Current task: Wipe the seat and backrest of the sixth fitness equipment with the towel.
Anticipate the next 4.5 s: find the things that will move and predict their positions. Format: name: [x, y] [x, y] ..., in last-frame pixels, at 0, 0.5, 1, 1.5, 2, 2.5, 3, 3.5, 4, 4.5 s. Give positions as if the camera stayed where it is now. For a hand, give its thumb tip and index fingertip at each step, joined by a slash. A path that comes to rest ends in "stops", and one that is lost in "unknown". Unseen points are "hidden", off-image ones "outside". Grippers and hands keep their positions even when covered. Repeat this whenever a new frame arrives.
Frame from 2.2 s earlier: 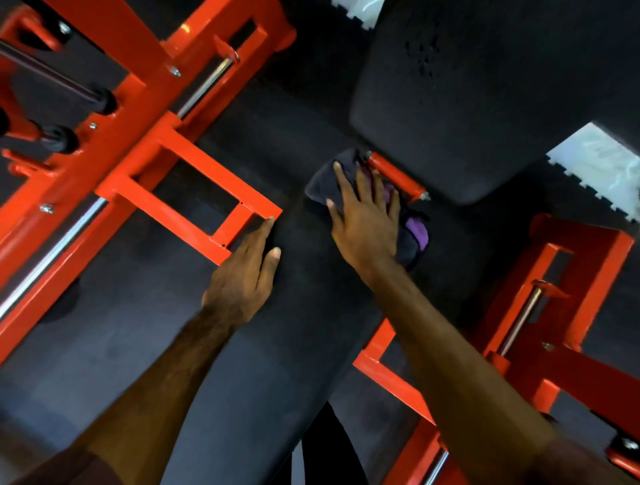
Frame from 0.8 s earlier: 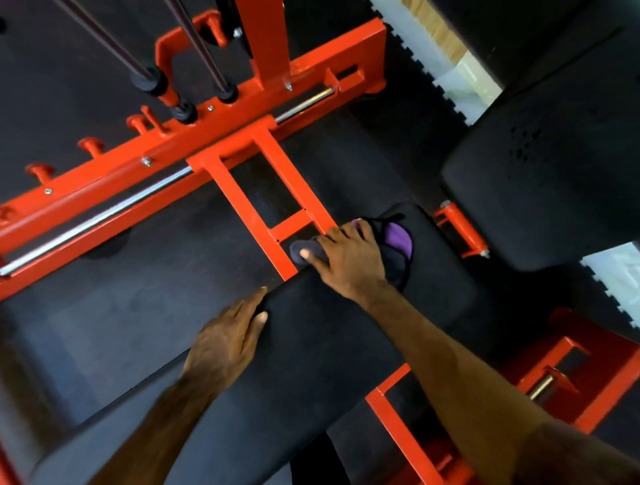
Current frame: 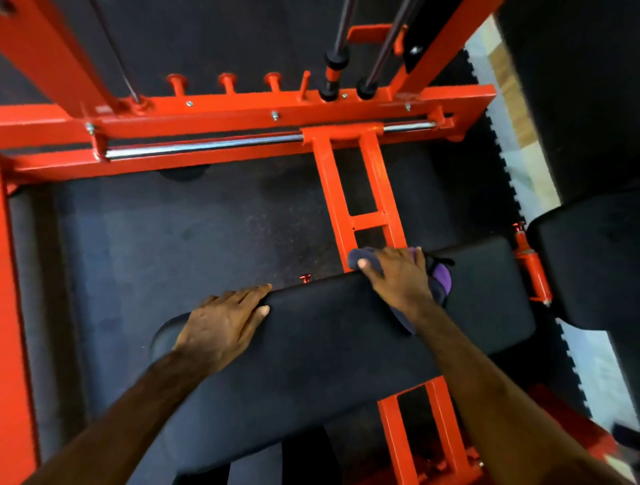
grey and purple towel: [408, 280] [334, 299] [262, 318] [202, 354] [220, 420] [310, 429] [282, 438] [300, 435] [324, 420] [382, 401]
left hand: [262, 308]/[263, 290] [198, 326]/[206, 306] [148, 352]/[162, 324] [110, 341]/[127, 326] [206, 328]/[217, 309] [282, 316]/[288, 288] [317, 316]/[326, 284] [316, 318]/[328, 283] [330, 314]/[344, 277] [375, 300]/[384, 265]
right hand: [362, 265]/[371, 257] [279, 287]/[299, 280] [205, 307]/[227, 294] [144, 406]/[145, 388] [170, 467]/[163, 451] [291, 467]/[269, 441] [239, 446]/[287, 444] [279, 431]/[315, 446] [302, 418]/[335, 430] [360, 402]/[389, 408]

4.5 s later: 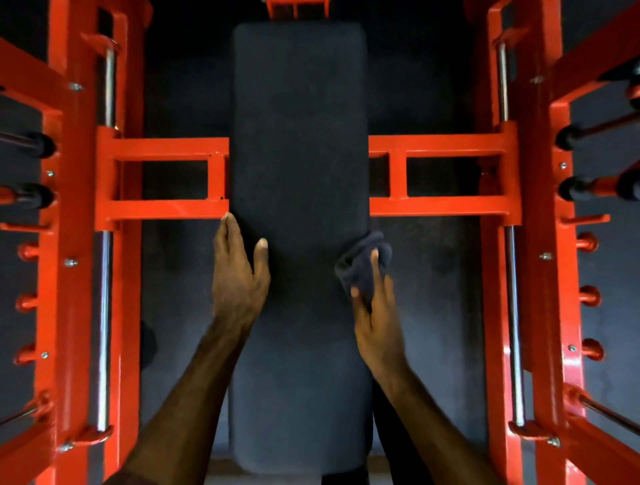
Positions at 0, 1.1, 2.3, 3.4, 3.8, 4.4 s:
grey and purple towel: [363, 263] [365, 166] [339, 30] [245, 204] [224, 430] outside
left hand: [260, 239]/[226, 215] [261, 146]/[229, 131] [257, 127]/[228, 109] [244, 351]/[221, 328] outside outside
right hand: [354, 290]/[374, 256] [354, 151]/[365, 134] [309, 24]/[316, 8] [229, 266]/[221, 249] outside/[214, 471] outside

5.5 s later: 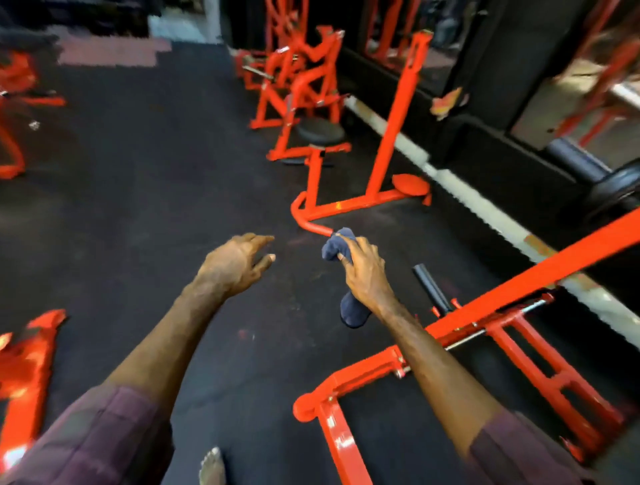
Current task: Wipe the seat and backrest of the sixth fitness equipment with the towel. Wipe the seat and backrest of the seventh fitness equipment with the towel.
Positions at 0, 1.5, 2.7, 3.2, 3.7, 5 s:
grey and purple towel: [347, 272] [514, 153] outside outside outside outside
left hand: [272, 254]/[271, 234] [507, 117]/[517, 117] outside outside outside outside
right hand: [343, 260]/[344, 244] [521, 145]/[534, 138] outside outside outside outside

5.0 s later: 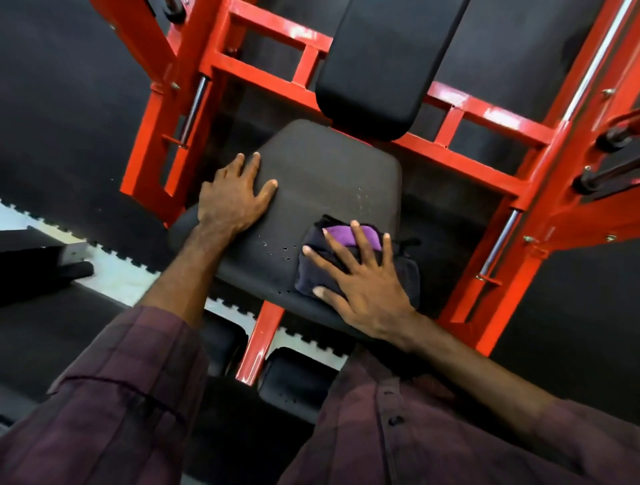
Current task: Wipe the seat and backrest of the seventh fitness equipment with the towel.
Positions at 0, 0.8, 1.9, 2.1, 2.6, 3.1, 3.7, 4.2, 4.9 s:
grey and purple towel: [352, 262] [360, 239] [367, 203] [373, 189] [369, 176] [366, 169] [366, 146] [336, 140] [331, 130]
left hand: [272, 182]/[253, 155] [283, 169]/[258, 144] stops
right hand: [319, 289]/[312, 247] [333, 272]/[323, 233] [351, 230]/[343, 200] [360, 208]/[355, 183] [347, 192]/[346, 167] [354, 190]/[349, 165] [343, 155]/[344, 133] [309, 151]/[306, 129] [300, 144]/[300, 123]

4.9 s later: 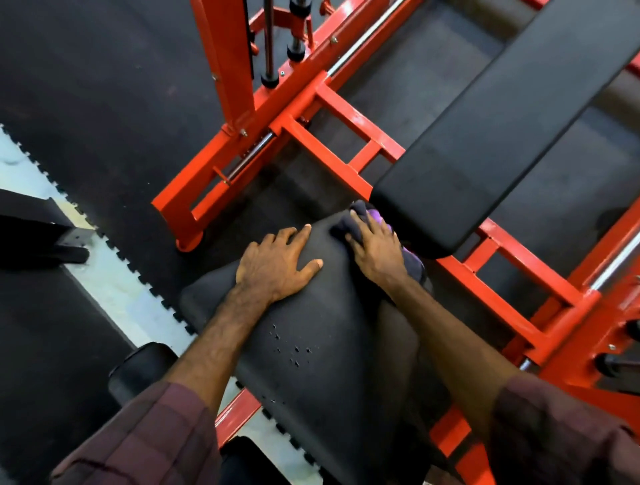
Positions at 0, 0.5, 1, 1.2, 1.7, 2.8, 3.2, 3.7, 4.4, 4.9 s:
grey and purple towel: [378, 236] [348, 232] [349, 255] [358, 243] [330, 251] [344, 272] [338, 280] [304, 301] [303, 311] [255, 293]
left hand: [318, 259]/[304, 222] [284, 273]/[281, 233] [262, 278]/[263, 243] [263, 278]/[265, 243] [263, 280]/[265, 243] [260, 279]/[261, 246] [254, 280]/[257, 250] [219, 293]/[219, 266] [207, 304]/[194, 277] [201, 333]/[175, 307]
right hand: [345, 239]/[350, 217] [321, 237]/[322, 216] [324, 263]/[321, 236] [319, 244]/[322, 221] [290, 256]/[294, 231] [303, 275]/[307, 244] [294, 281]/[300, 249] [267, 311]/[267, 273] [265, 313]/[270, 278] [226, 301]/[223, 264]

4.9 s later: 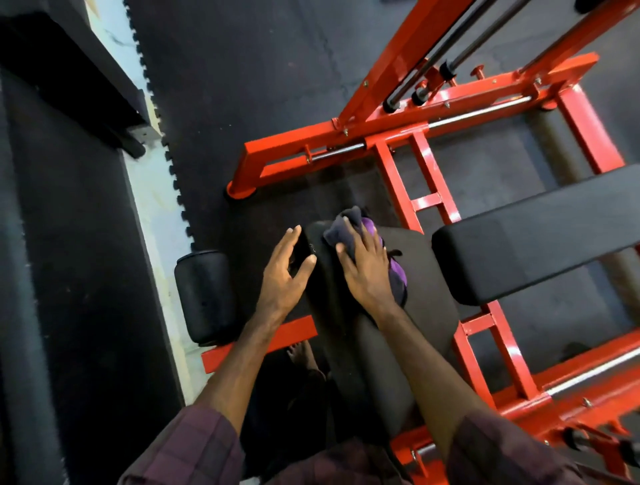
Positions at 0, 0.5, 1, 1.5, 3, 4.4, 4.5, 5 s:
grey and purple towel: [365, 252] [339, 257] [372, 291] [371, 291] [301, 242] [335, 319] [329, 313] [344, 352]
left hand: [313, 259]/[299, 231] [318, 290]/[298, 268] [321, 310]/[302, 292] [328, 338]/[313, 321] [331, 348]/[318, 332] [351, 407]/[337, 395] [352, 410]/[338, 398] [362, 428]/[347, 418]
right hand: [342, 247]/[350, 220] [325, 272]/[322, 240] [353, 297]/[354, 264] [337, 293]/[337, 260] [301, 278]/[288, 265] [346, 357]/[321, 340] [329, 358]/[316, 333] [345, 404]/[333, 376]

